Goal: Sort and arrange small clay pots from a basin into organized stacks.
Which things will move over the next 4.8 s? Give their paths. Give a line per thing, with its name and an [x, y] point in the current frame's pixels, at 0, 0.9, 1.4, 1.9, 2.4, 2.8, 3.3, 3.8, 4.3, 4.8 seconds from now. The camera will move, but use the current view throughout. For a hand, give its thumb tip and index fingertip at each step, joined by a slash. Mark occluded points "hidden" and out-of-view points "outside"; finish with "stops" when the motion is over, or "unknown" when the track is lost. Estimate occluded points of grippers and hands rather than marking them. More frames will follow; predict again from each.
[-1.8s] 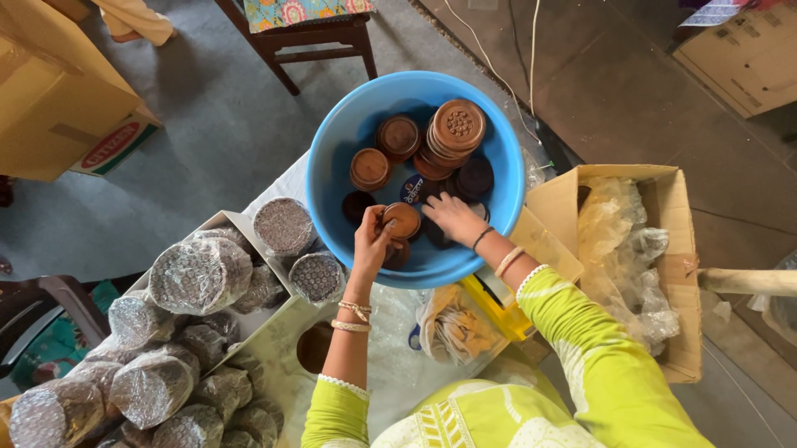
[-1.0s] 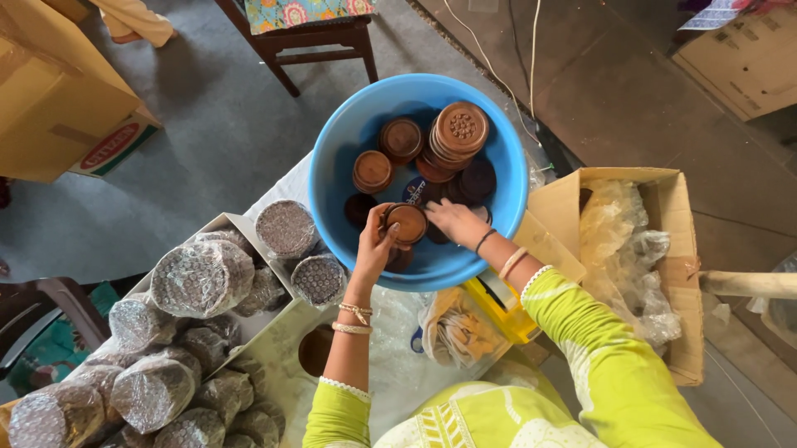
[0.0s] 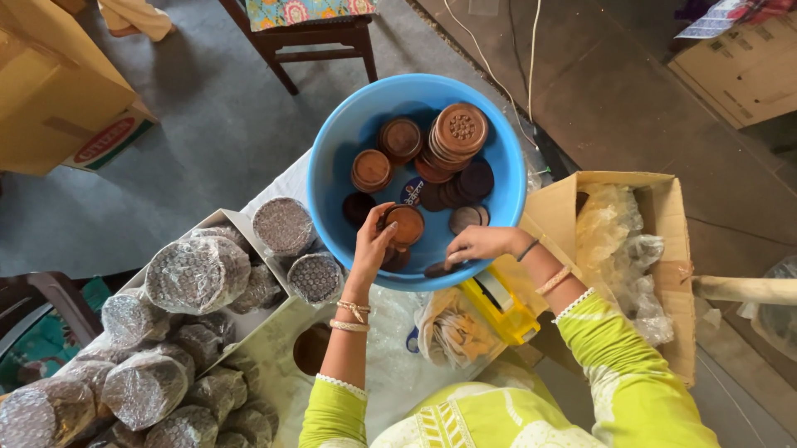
orange-brown clay lids: [403, 224] [400, 222] [395, 220] [366, 223] [367, 224] [366, 225] [370, 225] [392, 239] [392, 244] [375, 246]
reddish-brown clay lid: [440, 269] [442, 237] [442, 212] hidden hidden hidden hidden hidden hidden hidden
greyish-brown clay lid: hidden hidden hidden hidden hidden [433, 226] [426, 219] [426, 229] [433, 244] [418, 202]
left hand: [396, 223]/[394, 205] [393, 221]/[391, 201] [385, 222]/[382, 201] [357, 228]/[344, 209] [357, 229]/[345, 208] [357, 229]/[346, 209] [361, 228]/[351, 208] [380, 239]/[382, 216] [383, 243]/[380, 219] [365, 249]/[356, 222]
right hand: [450, 264]/[447, 268] [444, 236]/[436, 226] [449, 205]/[447, 196] [414, 220]/[405, 217] [442, 214]/[424, 211] [440, 243]/[425, 211] [436, 234]/[435, 227] [448, 245]/[441, 243] [422, 247]/[421, 242] [431, 195]/[437, 185]

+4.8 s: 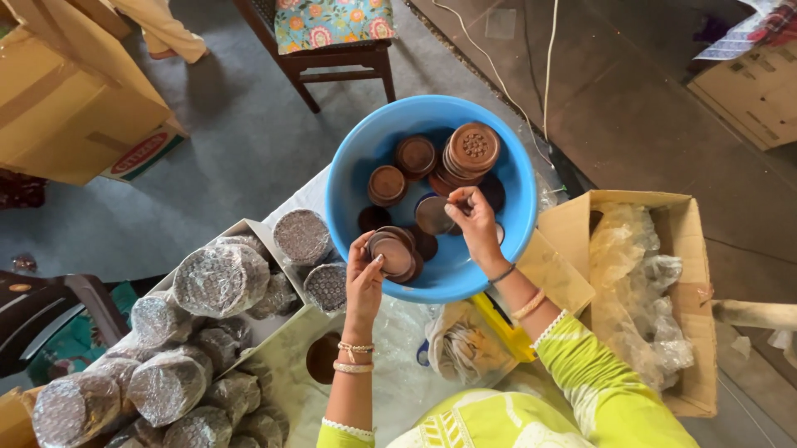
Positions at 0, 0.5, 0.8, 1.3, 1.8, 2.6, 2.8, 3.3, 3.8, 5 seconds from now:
orange-brown clay lids: [390, 255] [391, 259] [392, 262] [412, 248] [397, 241] [396, 254] [397, 255] [436, 233] [427, 209] [424, 199]
greyish-brown clay lid: [433, 214] [417, 156] [409, 155] [414, 157] [414, 157] hidden hidden hidden hidden hidden
brown rimmed clay lid: hidden hidden hidden hidden [450, 205] [411, 155] stops
left hand: [381, 258]/[372, 232] [381, 259]/[374, 234] [382, 263]/[377, 238] [402, 248]/[397, 224] [386, 240]/[381, 219] [389, 253]/[384, 233] [389, 254]/[384, 233] [428, 237]/[435, 213] [421, 210]/[416, 195] [435, 238]/[444, 228]
right hand: [446, 207]/[452, 198] [426, 141]/[427, 133] [418, 137]/[415, 128] [436, 196]/[426, 191] [461, 204]/[451, 192] [419, 147]/[411, 133] [426, 146]/[416, 134] [482, 218]/[487, 188] [478, 226]/[480, 193] [484, 218]/[471, 211]

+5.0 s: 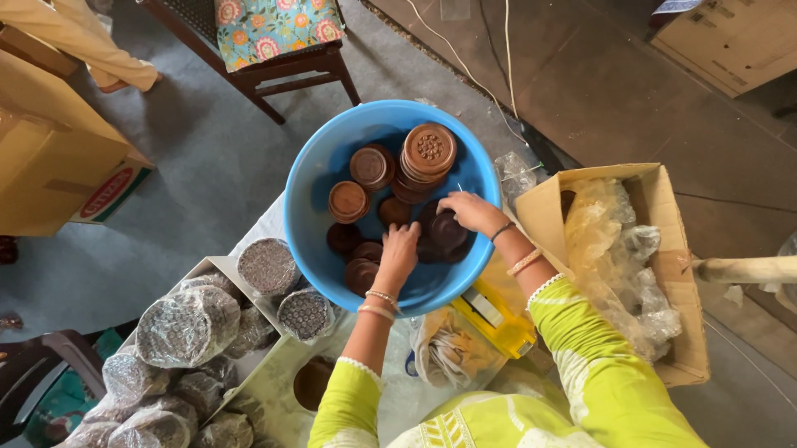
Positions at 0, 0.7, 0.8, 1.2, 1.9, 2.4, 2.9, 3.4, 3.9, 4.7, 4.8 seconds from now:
glossy dark clay lid: hidden hidden hidden hidden [427, 247] [410, 278] [410, 257] [427, 242] stops
streaked brown clay lid: hidden hidden hidden hidden hidden [412, 224] [412, 224] [438, 198] [445, 191] [414, 189] [401, 185]
left hand: [408, 244]/[416, 233] [403, 283]/[408, 274] [401, 292]/[407, 283] [385, 375]/[391, 365] [385, 388]/[381, 372] [387, 384]/[381, 369] [387, 384]/[381, 369] [389, 384]/[384, 367] stops
right hand: [454, 217]/[440, 211] [464, 239]/[466, 239] [459, 223]/[461, 224] [448, 221]/[436, 201] [427, 228]/[423, 216] [432, 284]/[426, 290] [421, 260]/[415, 252] [430, 212]/[448, 193] [452, 183]/[452, 177] [409, 175]/[403, 175] [397, 169]/[391, 170]

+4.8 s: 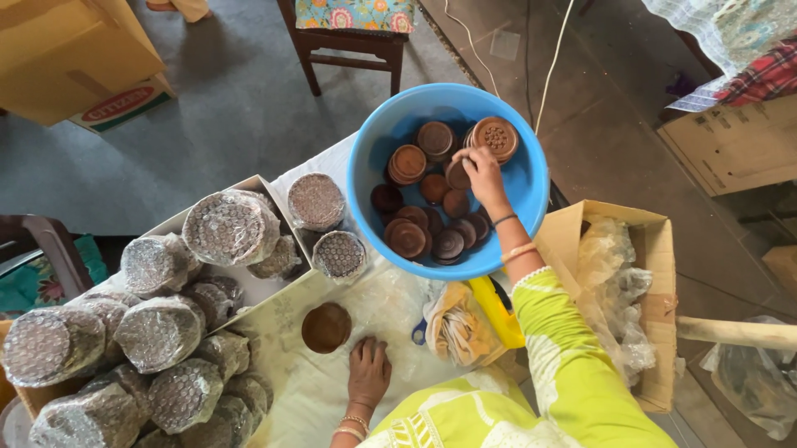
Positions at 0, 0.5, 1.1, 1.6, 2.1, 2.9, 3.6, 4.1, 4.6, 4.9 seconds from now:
streaked brown clay lid: [458, 174] [408, 164] stops
glossy brown clay lid: hidden hidden hidden hidden hidden [486, 232] [507, 199] [473, 210] hidden hidden
right hand: [463, 159]/[456, 157] [416, 150]/[414, 137] [446, 194]/[456, 192] [474, 190]/[470, 182] [476, 193]/[461, 190] [478, 238]/[479, 214] [521, 191]/[515, 178] [481, 214]/[477, 198] [475, 231]/[472, 196] [472, 235]/[475, 212]

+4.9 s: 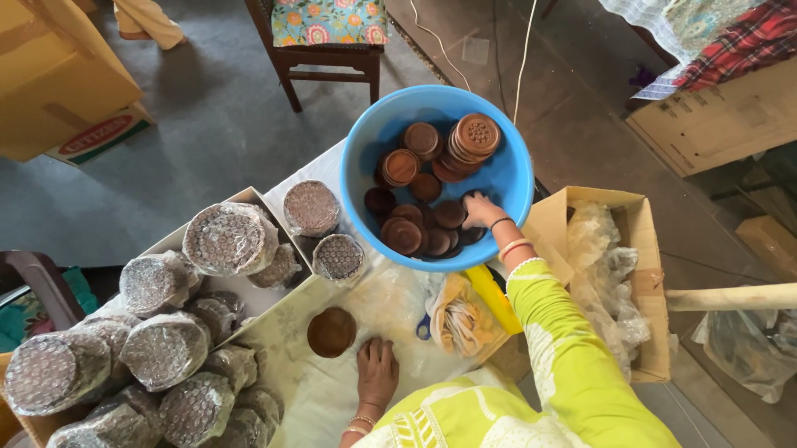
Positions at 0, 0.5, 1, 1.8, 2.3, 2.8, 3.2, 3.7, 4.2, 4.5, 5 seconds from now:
light brown clay lid: hidden [464, 230] [469, 206] [430, 216] [412, 166] [399, 158] [406, 159] [405, 159] stops
left hand: [392, 359]/[390, 341] [392, 359]/[389, 342] [392, 358]/[389, 340] [424, 220]/[421, 201] [412, 166]/[404, 149] [409, 156]/[393, 136] [409, 160]/[392, 142] [411, 159]/[391, 143] [410, 159]/[387, 142] [396, 186]/[377, 168] [386, 216]/[384, 205]
right hand: [464, 230]/[464, 208] [458, 235]/[460, 214] [481, 221]/[481, 215] [461, 249]/[453, 236] [426, 178]/[428, 172] [400, 169]/[403, 174] [439, 171]/[437, 168] [444, 161]/[442, 154] [438, 190]/[432, 178] [437, 194]/[427, 176] [429, 190]/[430, 176]

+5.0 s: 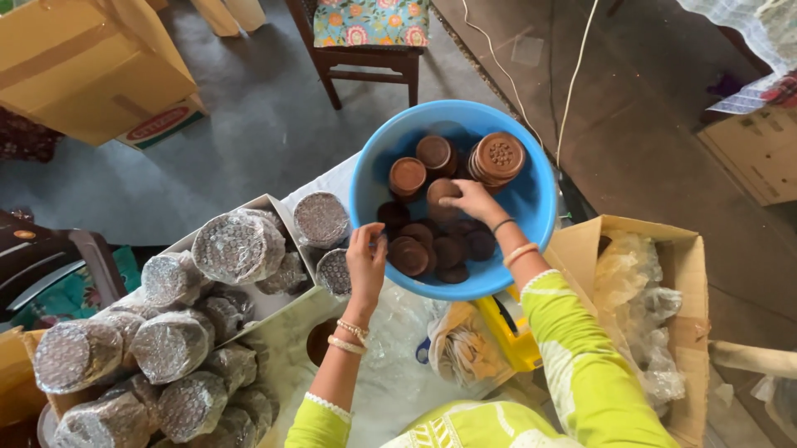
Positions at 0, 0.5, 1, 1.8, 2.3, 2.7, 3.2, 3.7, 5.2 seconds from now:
orange-brown clay lids: [443, 197] [443, 166] [417, 160] [398, 169] stops
small brown clay bowl: [323, 343] [323, 343] [323, 343] [323, 343] [323, 343] [326, 344] [318, 349] [325, 332] [355, 379]
off-white wiping cloth: [461, 346] [461, 346] [461, 346] [461, 346] [461, 346] [461, 346] [461, 346] [445, 318] [390, 342]
left hand: [381, 236]/[380, 225] [407, 185]/[398, 163] [400, 171]/[401, 152] [382, 253]/[383, 240] [368, 376]/[349, 355] [348, 364]/[340, 349] [337, 379]/[327, 362] [335, 391]/[325, 375] [348, 368]/[350, 349]
right hand: [439, 206]/[443, 192] [448, 161]/[445, 161] [419, 158]/[425, 139] [486, 247]/[472, 230] [462, 257]/[442, 229] [481, 242]/[480, 229] [463, 255]/[465, 249] [435, 351]/[429, 321] [391, 379]/[376, 370]

